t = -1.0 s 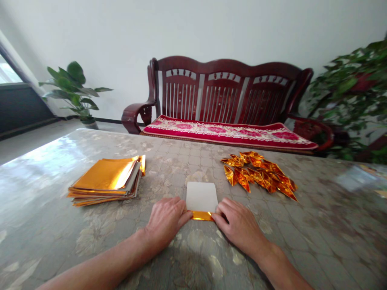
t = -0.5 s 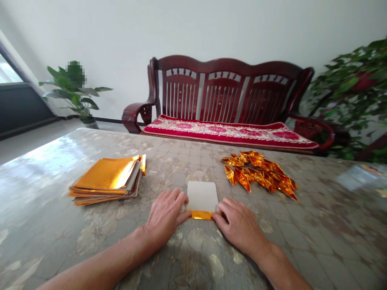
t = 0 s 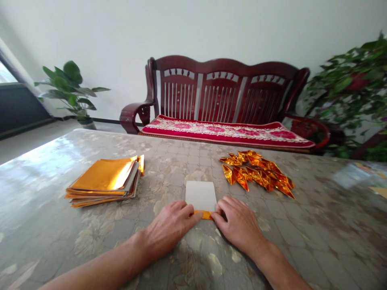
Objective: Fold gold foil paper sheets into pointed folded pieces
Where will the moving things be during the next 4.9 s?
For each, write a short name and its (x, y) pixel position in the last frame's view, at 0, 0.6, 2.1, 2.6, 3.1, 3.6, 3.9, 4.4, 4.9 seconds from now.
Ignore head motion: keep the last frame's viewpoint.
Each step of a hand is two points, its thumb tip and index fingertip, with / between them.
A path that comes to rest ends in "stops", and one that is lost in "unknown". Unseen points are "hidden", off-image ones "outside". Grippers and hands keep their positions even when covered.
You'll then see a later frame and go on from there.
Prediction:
gold foil sheet with white back: (201, 200) (201, 200) (196, 198) (197, 201) (199, 201) (204, 197) (190, 200) (197, 201) (201, 200)
left hand: (193, 226)/(201, 219) (188, 228)/(201, 220) (193, 228)/(198, 227) (197, 232)/(209, 231) (200, 233)/(209, 233) (200, 228)/(211, 215) (198, 231)/(206, 213) (197, 213)/(198, 218) (191, 215)/(202, 218)
right hand: (214, 210)/(220, 215) (212, 211)/(217, 211) (214, 208)/(209, 208) (213, 205)/(212, 191) (218, 202)/(218, 204) (224, 201)/(223, 191) (216, 224)/(207, 212) (216, 211)/(212, 214) (210, 216)/(208, 220)

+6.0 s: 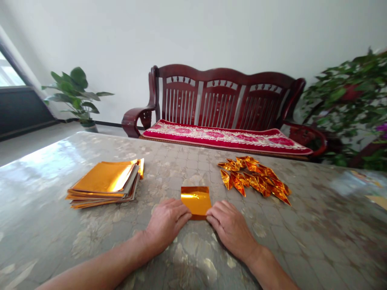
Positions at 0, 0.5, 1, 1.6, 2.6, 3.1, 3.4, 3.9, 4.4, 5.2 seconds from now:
left hand: (191, 213)/(188, 220) (187, 210)/(186, 216) (185, 210)/(180, 216) (186, 212)/(179, 217) (187, 214)/(180, 213) (189, 226)/(194, 221) (186, 230)/(195, 223) (187, 232)/(191, 230) (177, 231)/(181, 231) (185, 219)/(186, 218)
right hand: (207, 215)/(208, 219) (208, 208)/(211, 216) (207, 209)/(211, 215) (206, 210)/(213, 216) (208, 210)/(214, 216) (209, 210)/(213, 207) (209, 209)/(209, 213) (208, 212)/(210, 210) (216, 211)/(215, 211) (209, 208)/(209, 210)

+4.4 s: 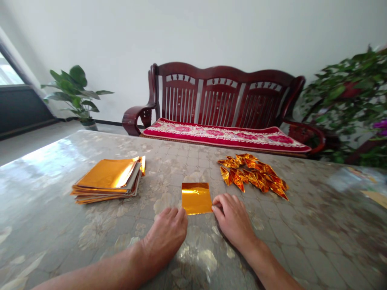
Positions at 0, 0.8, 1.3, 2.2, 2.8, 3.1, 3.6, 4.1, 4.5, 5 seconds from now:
gold foil sheet with white back: (197, 198) (195, 193) (194, 190) (193, 189) (192, 192) (193, 196) (205, 196) (202, 198) (199, 199) (199, 200)
left hand: (179, 225)/(182, 225) (186, 213)/(187, 213) (188, 207)/(185, 210) (198, 216)/(198, 218) (205, 224)/(205, 229) (204, 227)/(209, 229) (196, 210)/(199, 212) (193, 208)/(190, 212) (194, 209)/(189, 214) (192, 206)/(188, 212)
right hand: (216, 206)/(215, 206) (209, 203)/(209, 205) (212, 199)/(211, 195) (208, 201)/(208, 193) (205, 202)/(205, 197) (208, 200)/(205, 199) (206, 207)/(199, 205) (206, 209)/(203, 211) (205, 209)/(207, 214) (209, 205)/(210, 212)

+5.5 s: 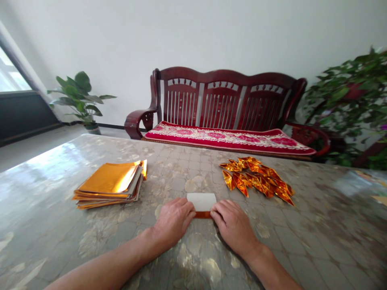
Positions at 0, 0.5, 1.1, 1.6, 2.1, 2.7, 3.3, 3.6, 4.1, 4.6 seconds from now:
left hand: (194, 210)/(189, 216) (193, 209)/(189, 215) (193, 209)/(188, 215) (192, 210)/(187, 215) (192, 211)/(187, 214) (192, 211)/(187, 214) (193, 212)/(188, 213) (191, 212)/(191, 207) (197, 223)/(201, 220) (197, 225)/(199, 221)
right hand: (213, 210)/(214, 216) (213, 210)/(213, 215) (213, 210)/(214, 214) (212, 210)/(213, 215) (212, 210)/(213, 215) (212, 210)/(212, 214) (212, 209)/(212, 213) (212, 210)/(212, 212) (212, 210)/(211, 210) (209, 214)/(206, 216)

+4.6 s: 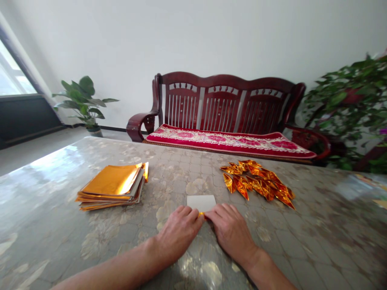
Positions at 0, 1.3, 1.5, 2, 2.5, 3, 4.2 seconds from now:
left hand: (198, 228)/(200, 224) (190, 227)/(192, 227) (192, 228)/(194, 227) (194, 226)/(200, 222) (192, 224)/(197, 220) (185, 223)/(188, 219) (186, 224)/(189, 219)
right hand: (210, 217)/(207, 219) (223, 216)/(219, 224) (221, 216)/(216, 222) (210, 218)/(204, 216) (212, 217)/(208, 219) (222, 214)/(218, 218) (212, 218)/(206, 216)

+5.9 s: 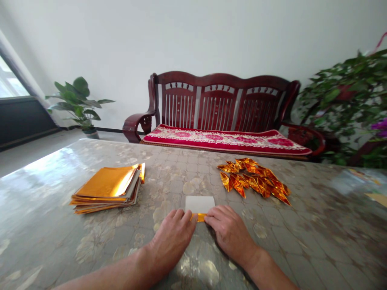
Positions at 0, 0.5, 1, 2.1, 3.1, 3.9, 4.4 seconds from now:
gold foil sheet with white back: (200, 208) (200, 208) (200, 209) (201, 208) (205, 208) (203, 209) (206, 215)
left hand: (189, 229)/(193, 223) (189, 230)/(194, 225) (188, 229)/(193, 223) (182, 223)/(185, 220) (188, 211)/(196, 203) (191, 217)/(193, 220) (198, 228)/(198, 227)
right hand: (208, 220)/(204, 223) (208, 215)/(205, 218) (209, 215)/(208, 208) (219, 209)/(212, 208) (212, 215)/(207, 209) (209, 229)/(203, 219) (219, 206)/(215, 201)

